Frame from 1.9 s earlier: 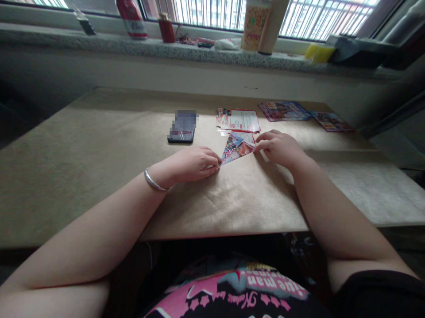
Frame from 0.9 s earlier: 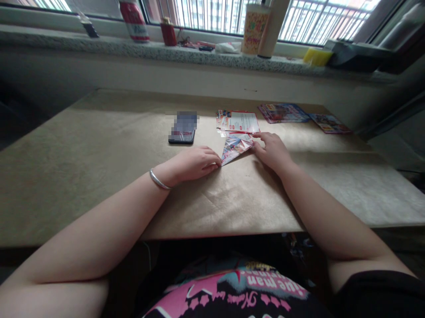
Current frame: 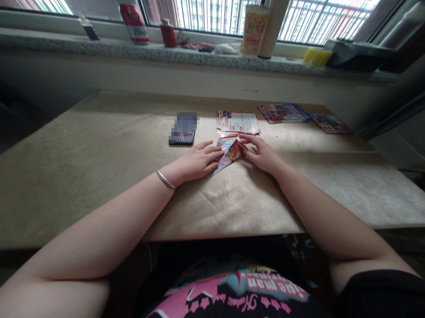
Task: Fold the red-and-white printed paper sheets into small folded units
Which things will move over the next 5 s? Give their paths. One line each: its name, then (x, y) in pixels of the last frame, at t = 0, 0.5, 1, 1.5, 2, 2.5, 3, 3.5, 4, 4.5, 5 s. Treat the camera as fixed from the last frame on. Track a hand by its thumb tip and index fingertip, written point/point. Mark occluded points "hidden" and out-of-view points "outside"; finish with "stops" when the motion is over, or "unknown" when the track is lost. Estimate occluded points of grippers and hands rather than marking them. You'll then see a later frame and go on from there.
red-and-white printed folded paper sheet: (229, 151) (230, 156) (229, 157) (229, 157) (229, 159) (228, 160) (229, 160) stops
left hand: (218, 164)/(224, 153) (222, 169)/(226, 157) (222, 165)/(220, 142) (224, 160)/(223, 135) (219, 147)/(218, 134) (216, 163)/(209, 164) (226, 174)/(224, 154) (225, 167)/(219, 147) (214, 162)/(213, 146) (227, 172)/(231, 159) (232, 174)/(232, 158)
right hand: (244, 150)/(236, 136) (244, 157)/(240, 150) (239, 168)/(233, 143) (236, 169)/(232, 140) (239, 165)/(231, 143) (240, 168)/(233, 138) (239, 171)/(232, 142) (241, 158)/(239, 145) (250, 154)/(240, 143) (245, 170)/(243, 168) (242, 165)/(240, 166)

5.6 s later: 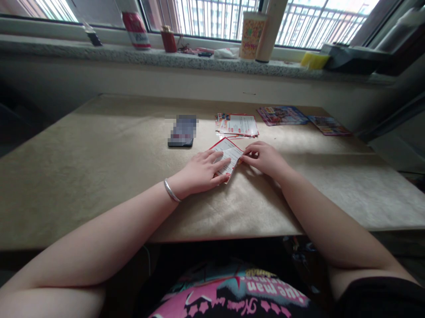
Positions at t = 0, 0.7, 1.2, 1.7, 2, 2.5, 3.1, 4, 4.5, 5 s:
left hand: (229, 177)/(230, 160) (227, 180)/(232, 164) (226, 177)/(233, 166) (226, 177)/(233, 166) (227, 177)/(230, 162) (226, 177)/(231, 164) (229, 176)/(232, 142) (224, 165)/(228, 145) (226, 162)/(227, 150) (227, 157)/(223, 154)
right hand: (241, 157)/(242, 157) (245, 153)/(246, 154) (241, 153)/(245, 143) (239, 154)/(244, 154) (241, 153)/(244, 151) (239, 155)/(243, 153) (236, 157)/(243, 158) (235, 161)/(232, 160) (230, 165)/(226, 159) (228, 160)/(227, 156)

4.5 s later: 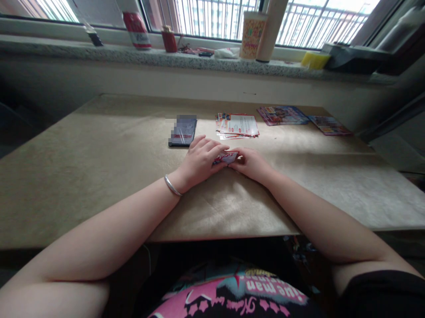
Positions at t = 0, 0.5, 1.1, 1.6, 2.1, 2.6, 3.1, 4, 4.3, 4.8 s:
red-and-white printed folded paper sheet: (226, 158) (224, 153) (224, 145) (225, 141) (226, 141) (228, 142) stops
left hand: (226, 162)/(227, 150) (228, 157)/(223, 153) (226, 152)/(226, 151) (228, 156)/(228, 151) (227, 154)/(225, 155) stops
right hand: (230, 165)/(227, 159) (228, 160)/(227, 155) (232, 154)/(231, 153) (234, 153)/(234, 155) (234, 153)/(234, 153) (233, 154)/(232, 156) stops

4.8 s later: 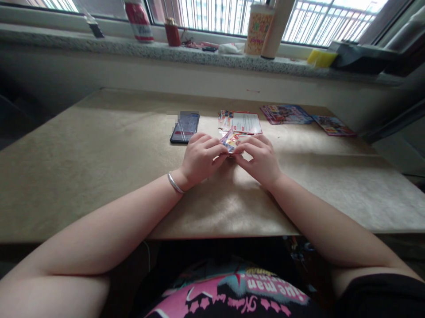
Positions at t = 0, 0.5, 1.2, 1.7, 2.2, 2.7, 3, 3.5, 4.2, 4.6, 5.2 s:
red-and-white printed folded paper sheet: (231, 142) (231, 142) (231, 143) (234, 143) (233, 141) (235, 142) (236, 141) (234, 144) (230, 147) (233, 150) (232, 153)
left hand: (230, 153)/(226, 156) (229, 153)/(224, 156) (226, 151)/(222, 153) (231, 153)/(224, 152) (223, 147)/(219, 147) (219, 143)/(220, 142) (218, 143)/(221, 141) (222, 148)/(220, 149) (222, 163)/(219, 152) (221, 165)/(227, 158) (229, 172)/(230, 167)
right hand: (235, 152)/(235, 156) (235, 154)/(235, 156) (242, 149)/(239, 150) (236, 152)/(235, 156) (243, 150)/(243, 155) (249, 149)/(249, 153) (249, 148)/(247, 151) (249, 145)/(250, 144) (246, 155)/(242, 158) (248, 159)/(243, 161) (244, 166)/(238, 167)

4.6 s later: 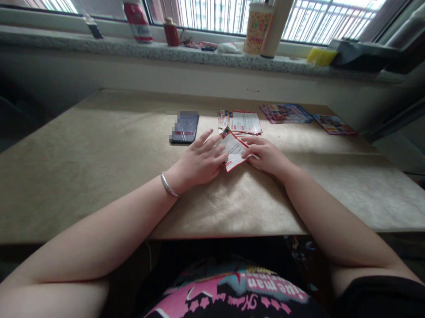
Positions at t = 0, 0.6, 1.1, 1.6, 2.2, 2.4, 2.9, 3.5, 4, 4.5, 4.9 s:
left hand: (221, 165)/(227, 158) (229, 172)/(230, 167) (230, 175)/(230, 167) (232, 180)/(233, 168) (221, 162)/(228, 162) (226, 164)/(227, 163) (223, 165)/(226, 167) (227, 169)/(237, 168) (224, 169)/(234, 166) (224, 167)/(237, 159) (228, 170)/(232, 148)
right hand: (248, 158)/(243, 161) (244, 166)/(238, 166) (239, 158)/(240, 158) (241, 155)/(242, 156) (241, 160)/(242, 159) (241, 159)/(243, 160) (243, 156)/(243, 156) (244, 149)/(247, 148) (244, 142)/(251, 139) (240, 143)/(243, 143) (238, 147)/(239, 146)

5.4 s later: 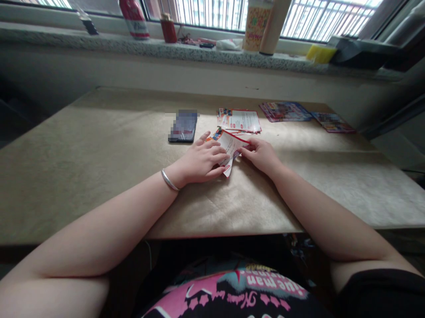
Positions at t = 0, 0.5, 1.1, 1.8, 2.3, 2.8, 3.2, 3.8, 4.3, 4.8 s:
red-and-white printed folded paper sheet: (229, 149) (226, 152) (223, 152) (223, 156) (222, 150) (222, 144) (222, 143) (222, 147) (222, 146) (222, 143)
left hand: (225, 168)/(230, 160) (224, 171)/(233, 139) (226, 163)/(233, 135) (226, 163)/(225, 150) (227, 159)/(222, 148) (230, 150)/(221, 143) (226, 151)/(225, 138) (230, 155)/(225, 141) (229, 152)/(226, 148) (229, 149)/(228, 148)
right hand: (237, 150)/(239, 150) (236, 152)/(238, 153) (235, 155)/(236, 156) (232, 156)/(230, 156) (229, 151)/(229, 151) (227, 152)/(223, 143) (234, 149)/(225, 140) (231, 154)/(226, 146) (232, 153)/(228, 151) (230, 152)/(228, 149)

